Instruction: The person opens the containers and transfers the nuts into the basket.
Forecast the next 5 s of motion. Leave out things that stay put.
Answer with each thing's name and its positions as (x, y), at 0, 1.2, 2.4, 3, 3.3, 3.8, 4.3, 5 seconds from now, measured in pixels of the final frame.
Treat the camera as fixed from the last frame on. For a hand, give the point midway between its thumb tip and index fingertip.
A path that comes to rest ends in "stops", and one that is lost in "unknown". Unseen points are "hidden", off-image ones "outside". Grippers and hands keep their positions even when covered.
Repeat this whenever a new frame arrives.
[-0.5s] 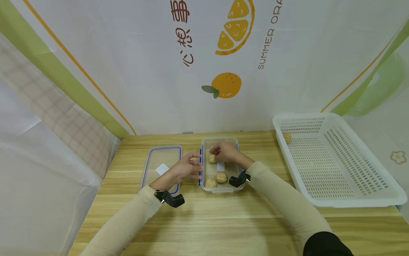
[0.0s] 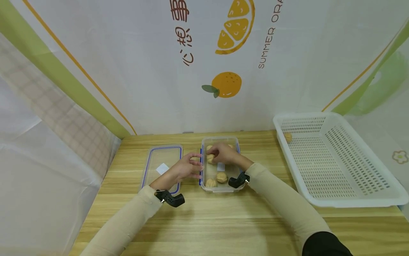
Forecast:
light brown walnut: (211, 159) (211, 149) (244, 128) (271, 117) (285, 114) (296, 119) (301, 126) (300, 136)
right hand: (207, 158) (208, 150) (239, 128) (267, 115) (281, 113) (291, 118) (298, 125) (298, 136)

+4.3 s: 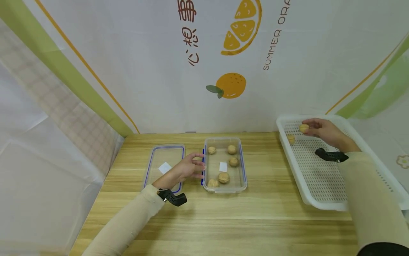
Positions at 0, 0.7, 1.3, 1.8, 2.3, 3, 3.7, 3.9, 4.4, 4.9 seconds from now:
light brown walnut: (304, 128) (304, 138) (304, 140) stops
right hand: (301, 127) (301, 138) (300, 138) (301, 136) (304, 127) (297, 123) (272, 128) (264, 130) (241, 136) (224, 141)

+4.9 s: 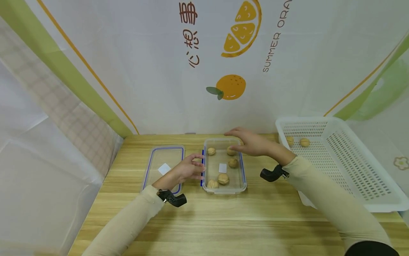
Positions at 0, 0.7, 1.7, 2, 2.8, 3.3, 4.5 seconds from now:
small pale walnut: (212, 151) (212, 151) (211, 153) (211, 155) (211, 154) (212, 150) (219, 142)
right hand: (223, 142) (212, 144) (207, 153) (206, 154) (205, 154) (208, 150) (214, 141)

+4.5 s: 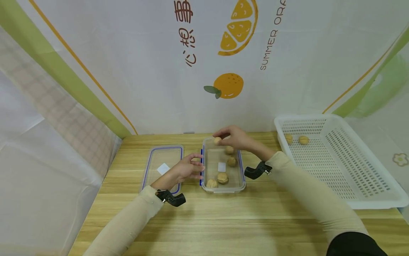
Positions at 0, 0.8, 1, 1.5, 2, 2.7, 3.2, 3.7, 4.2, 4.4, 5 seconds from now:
small pale walnut: (217, 141) (243, 125) (256, 121) (281, 115) (300, 116) (315, 127) (317, 134) (315, 140) stops
right hand: (212, 141) (239, 123) (251, 120) (277, 113) (297, 113) (313, 123) (316, 133) (315, 137) (315, 137) (317, 132) (309, 122)

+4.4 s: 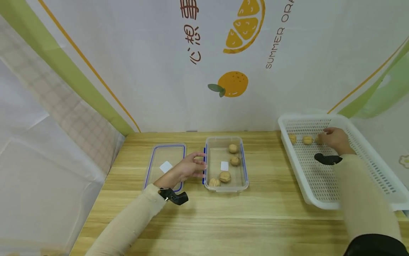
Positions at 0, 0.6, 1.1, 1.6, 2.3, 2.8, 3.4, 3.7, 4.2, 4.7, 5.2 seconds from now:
right hand: (321, 133) (314, 122) (301, 122) (284, 123) (261, 129) (239, 138) (222, 154) (219, 161) (218, 171) (219, 178) (220, 180)

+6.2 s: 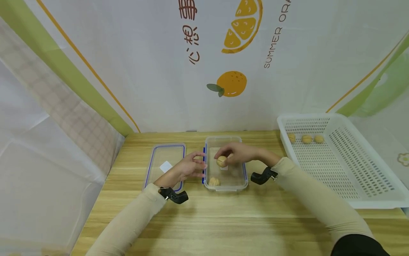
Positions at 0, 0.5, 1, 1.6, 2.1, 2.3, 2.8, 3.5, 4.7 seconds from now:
large walnut: (222, 161) (222, 152) (236, 141) (266, 129) (285, 128) (290, 129) (296, 134) (295, 146) (295, 146)
right hand: (215, 163) (216, 152) (231, 140) (261, 127) (282, 124) (287, 125) (293, 131) (291, 144) (289, 146)

